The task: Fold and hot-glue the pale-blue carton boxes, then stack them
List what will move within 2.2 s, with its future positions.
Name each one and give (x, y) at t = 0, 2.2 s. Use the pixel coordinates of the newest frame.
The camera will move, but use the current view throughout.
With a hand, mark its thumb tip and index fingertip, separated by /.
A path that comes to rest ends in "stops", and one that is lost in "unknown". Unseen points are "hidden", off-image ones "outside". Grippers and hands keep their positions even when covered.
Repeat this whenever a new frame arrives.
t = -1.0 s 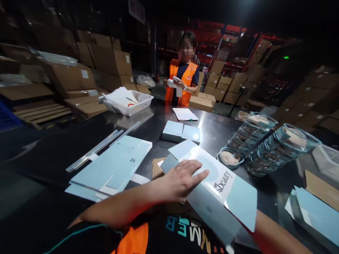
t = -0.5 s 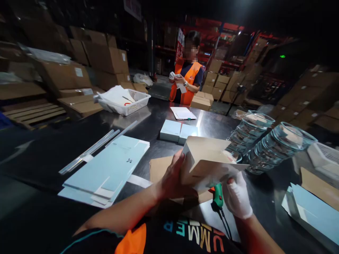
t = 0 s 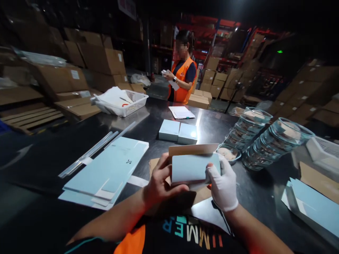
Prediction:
pale-blue carton box: (194, 167) (197, 178)
left hand: (188, 188)/(184, 167) (187, 172)/(184, 159)
right hand: (206, 161)/(207, 156) (226, 164)/(217, 164)

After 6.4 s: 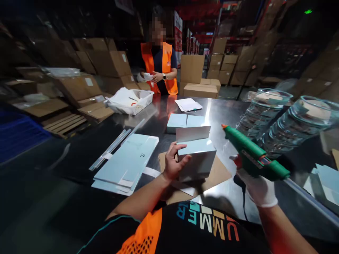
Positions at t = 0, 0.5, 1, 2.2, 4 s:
pale-blue carton box: (195, 155) (197, 151) (195, 163) (195, 168) (216, 124)
green hot glue gun: (253, 155) (222, 158) hidden (226, 164) (226, 164)
left hand: (189, 155)/(185, 148) (197, 161)/(192, 152) (187, 155)/(185, 150) (194, 173)/(199, 157) (146, 128)/(141, 130)
right hand: (235, 164)/(236, 156) (216, 169)/(219, 168) unknown

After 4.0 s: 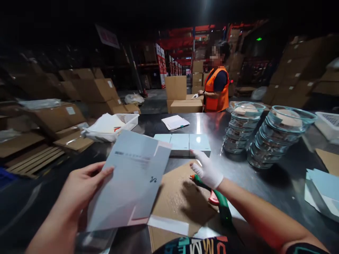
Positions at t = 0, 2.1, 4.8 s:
pale-blue carton box: (130, 180) (177, 178) (180, 194)
left hand: (117, 165)/(114, 166) (170, 188)/(155, 170) (169, 186)/(161, 172)
right hand: (190, 162)/(190, 152) (217, 193)/(212, 165) unknown

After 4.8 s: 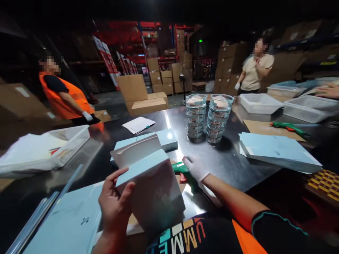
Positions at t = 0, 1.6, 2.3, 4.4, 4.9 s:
pale-blue carton box: (149, 182) hidden (156, 169) (145, 176) (145, 186)
green hot glue gun: hidden (176, 172) (176, 172) (167, 170) (181, 173)
round clear case with beige puff: (196, 100) (187, 105) (164, 156) hidden hidden

